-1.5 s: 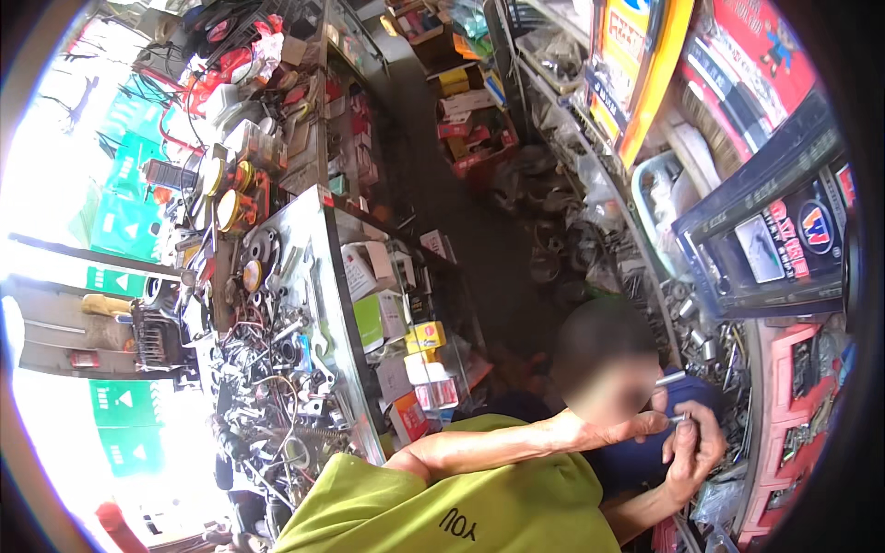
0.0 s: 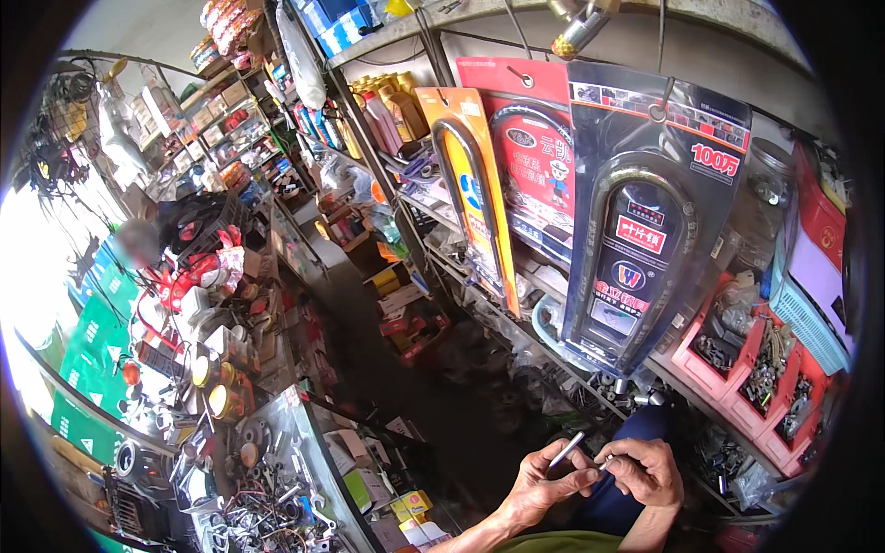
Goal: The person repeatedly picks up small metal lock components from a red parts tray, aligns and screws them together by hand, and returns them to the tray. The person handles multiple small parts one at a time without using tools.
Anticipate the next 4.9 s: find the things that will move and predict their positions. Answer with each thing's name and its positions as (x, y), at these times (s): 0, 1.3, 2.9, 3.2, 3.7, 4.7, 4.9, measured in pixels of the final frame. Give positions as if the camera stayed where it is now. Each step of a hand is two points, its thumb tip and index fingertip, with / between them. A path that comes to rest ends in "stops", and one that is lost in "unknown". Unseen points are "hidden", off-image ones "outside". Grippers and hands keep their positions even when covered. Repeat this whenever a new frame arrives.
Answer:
steel U-bolt: (573, 462) (585, 482) (578, 497) (574, 493) (574, 490) (568, 484) (569, 485)
steel flange nut: (608, 460) hidden (629, 483) (624, 480) (624, 478) (616, 472) (617, 473)
left hand: (594, 472)/(585, 471) (615, 499)/(616, 489) (614, 501)/(617, 489) (609, 498)/(610, 486) (610, 498)/(610, 485) (605, 491)/(602, 482) (610, 494)/(603, 483)
right hand: (607, 464)/(605, 461) (623, 483)/(632, 481) (618, 492)/(632, 479) (625, 488)/(631, 472) (612, 494)/(630, 469) (611, 485)/(609, 463) (605, 486)/(613, 461)

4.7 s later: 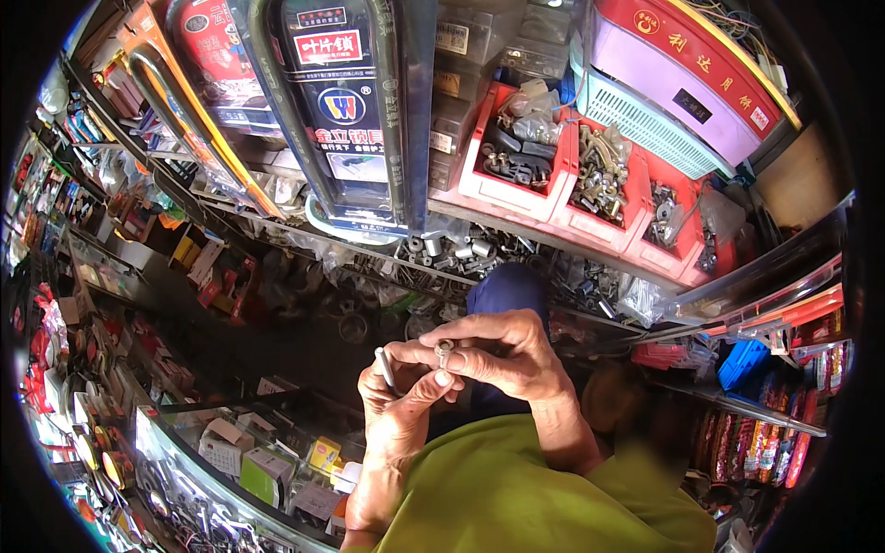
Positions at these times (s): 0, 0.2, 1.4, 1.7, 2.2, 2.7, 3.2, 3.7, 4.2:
steel U-bolt: (396, 380) (399, 381) (370, 365) (395, 381) (416, 405) (433, 409) (432, 412) (428, 416) (424, 419)
steel flange nut: (445, 346) (451, 345) (404, 325) (411, 323) (456, 401) (469, 406) (468, 406) (464, 411) (454, 425)
silver flange nut: hidden hidden hidden hidden hidden (458, 343) (445, 351) (443, 355) (444, 368)
left hand: (447, 373)/(438, 363) (457, 373)/(442, 362) (413, 345)/(404, 339) (350, 341)/(379, 332) (396, 354)/(435, 366) (422, 356)/(443, 348) (426, 359)/(437, 348) (435, 364)/(432, 355) (432, 380)/(427, 368)
right hand: (447, 364)/(431, 338) (445, 365)/(440, 332) (479, 434)/(450, 407) (491, 307)/(477, 297) (483, 311)/(457, 318) (469, 340)/(446, 333) (450, 348)/(436, 331) (451, 363)/(441, 341) (452, 379)/(453, 359)

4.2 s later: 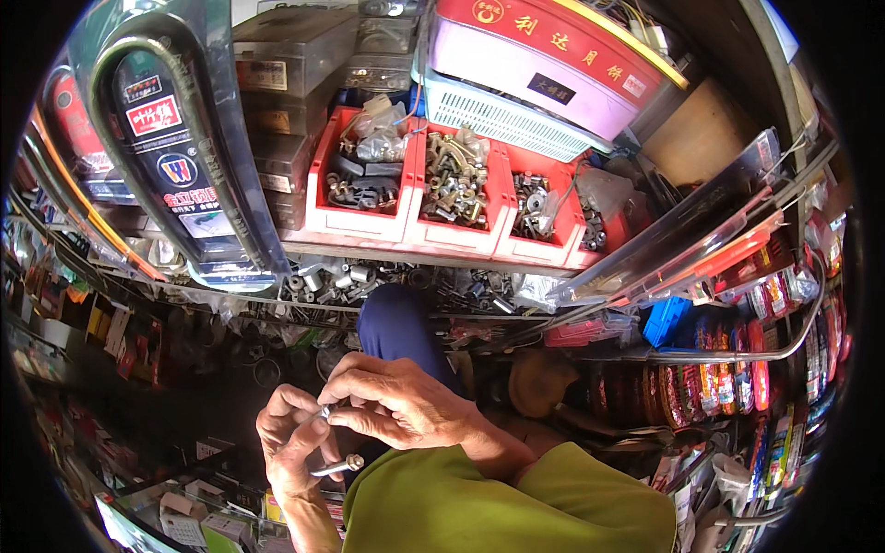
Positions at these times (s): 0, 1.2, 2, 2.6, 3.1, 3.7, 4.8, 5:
steel U-bolt: (324, 462) (329, 455) (333, 444) (332, 454) (302, 454) (275, 447) (277, 443) (295, 437)
steel flange nut: (354, 462) (358, 449) (375, 443) (365, 449) (321, 467) (285, 468) (286, 433) (310, 406)
silver flange nut: (325, 411) (326, 396) (342, 396) (330, 398) (289, 410) (270, 409) (256, 390) (268, 380)
left hand: (319, 423)/(313, 412) (317, 407)/(316, 396) (339, 410)/(332, 403) (326, 408)/(320, 398) (285, 413)/(290, 402) (260, 417)/(268, 413) (244, 400)/(251, 393) (261, 398)/(259, 379)
right hand: (336, 420)/(330, 400) (339, 403)/(324, 381) (346, 403)/(344, 388) (356, 370)/(342, 390) (346, 421)/(309, 408) (334, 453)/(297, 394) (320, 438)/(296, 418) (308, 425)/(286, 398)

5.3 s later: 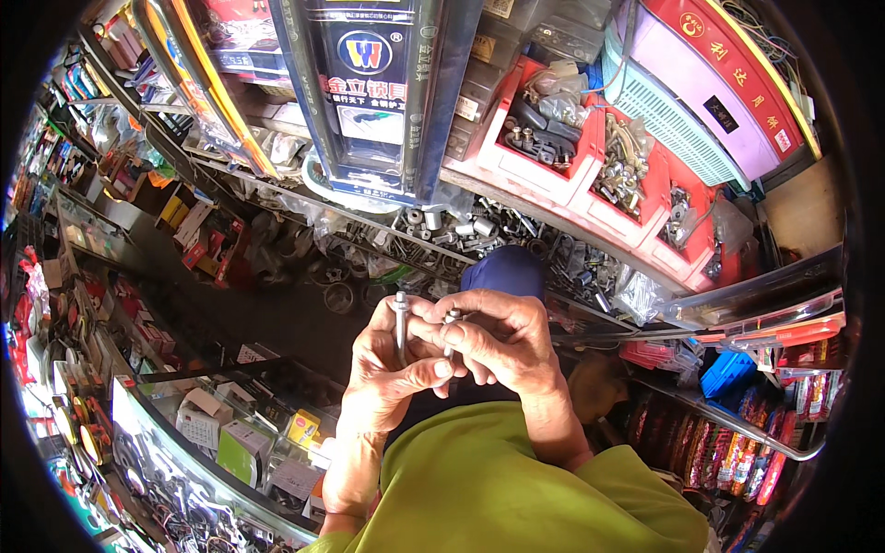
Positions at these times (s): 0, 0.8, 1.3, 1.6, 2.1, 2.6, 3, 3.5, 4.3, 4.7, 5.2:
steel U-bolt: (412, 348) (372, 335) (376, 333) (362, 330) (373, 337) (371, 337) (436, 378) (403, 382) (381, 353) (406, 344) (414, 340)
steel flange nut: (452, 319) (400, 294) (410, 296) (399, 294) (410, 303) (413, 306) (471, 357) (424, 377) (396, 337) (438, 323) (441, 323)
silver flange nut: (401, 304) (345, 298) (352, 297) (339, 297) (350, 304) (352, 300) (425, 313) (405, 321) (368, 304) (399, 305) (403, 303)
left hand: (451, 363)/(429, 308) (414, 328)/(376, 289) (419, 329)/(386, 292) (408, 325)/(392, 306) (413, 326)/(403, 308) (413, 322)/(404, 317) (421, 341)/(439, 363) (376, 329)/(396, 364) (350, 313)/(371, 343) (423, 347)/(410, 335) (437, 348)/(411, 341)
right hand: (450, 326)/(432, 309) (456, 344)/(436, 291) (442, 343)/(431, 280) (457, 350)/(436, 302) (440, 349)/(429, 286) (481, 382)/(455, 378) (480, 280)/(423, 293) (467, 314)/(417, 304) (465, 311)/(440, 304) (441, 335)/(433, 320) (613, 176)/(617, 164)

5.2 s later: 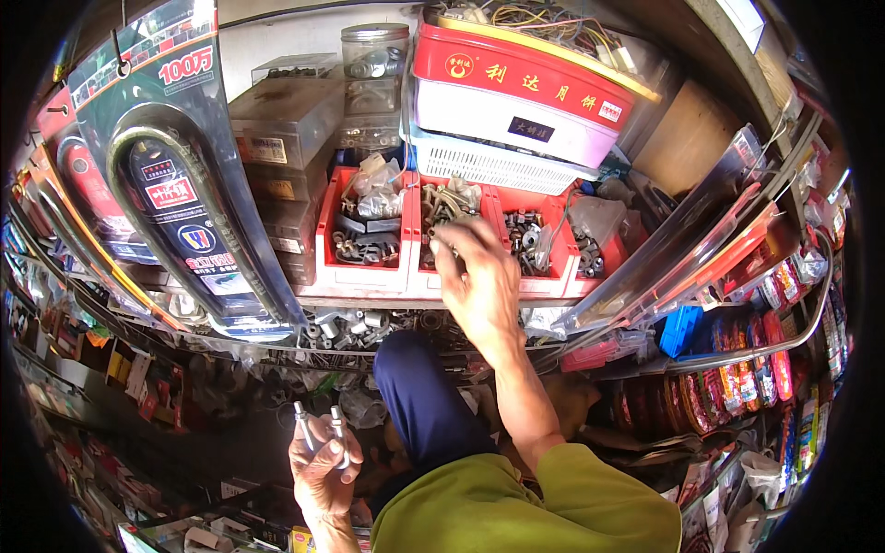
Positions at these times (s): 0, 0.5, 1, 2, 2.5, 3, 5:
steel U-bolt: (321, 442) (327, 430) (317, 442) (328, 464) (314, 461) (318, 462) (305, 451)
steel flange nut: (337, 423) (333, 400) (340, 422) (348, 433) hidden hidden hidden
silver flange nut: (301, 416) (296, 419) (299, 436) (336, 462) (313, 464) (318, 462) (303, 450)
left hand: (339, 444)/(321, 444) (344, 439)/(332, 427) (346, 432)/(332, 420) (358, 450)/(343, 434) (355, 445)/(338, 436) (357, 441)/(345, 439) (345, 436)/(338, 439)
right hand: (441, 245)/(443, 232) (447, 234)/(450, 223) (456, 270)/(451, 263) (366, 428)/(350, 411) (355, 438)/(364, 424) (342, 432)/(373, 417) (333, 432)/(331, 412)

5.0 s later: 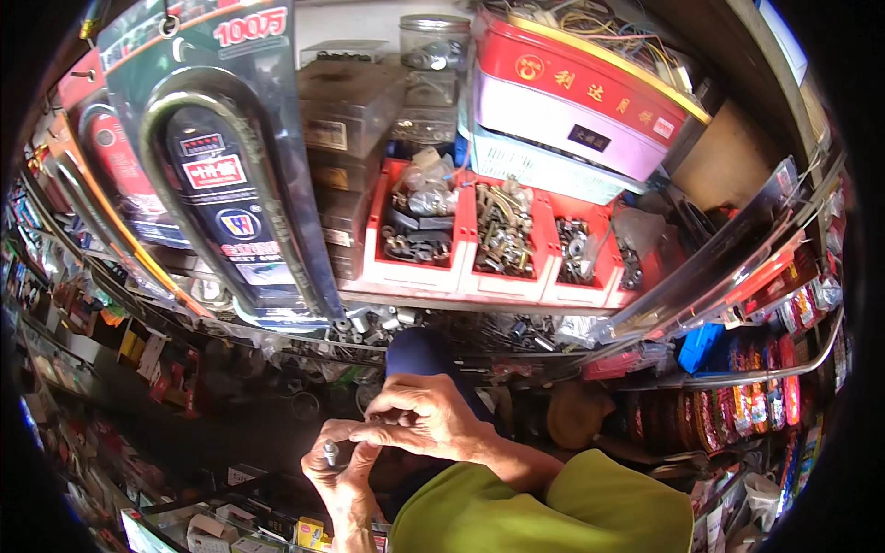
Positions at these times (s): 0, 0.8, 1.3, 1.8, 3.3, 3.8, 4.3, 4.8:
steel U-bolt: (335, 452) (302, 450) (296, 453) (304, 457) (322, 454) (328, 453) (343, 463) (361, 470)
steel flange nut: hidden (328, 417) (319, 418) (330, 423) (351, 422) (367, 425) (373, 436) (381, 447)
silver flange nut: (332, 451) (284, 438) (284, 450) (293, 455) (306, 444) (317, 437) (325, 427) (332, 426)
brass-colored hex nut: (376, 422) (314, 411) (313, 411) (324, 415) (349, 414) (365, 416) (376, 437) (378, 441)
left hand: (377, 438)/(370, 440) (328, 427)/(322, 419) (329, 430)/(316, 418) (338, 431)/(327, 418) (360, 433)/(349, 421) (376, 437)/(363, 425) (376, 453)/(370, 441) (364, 451)/(370, 444)
right hand: (366, 433)/(365, 413) (356, 459)/(324, 423) (402, 521)/(347, 483) (403, 521)/(347, 476) (372, 423)/(357, 405) (372, 420)/(358, 411) (382, 432)/(372, 426) (386, 435)/(366, 435)

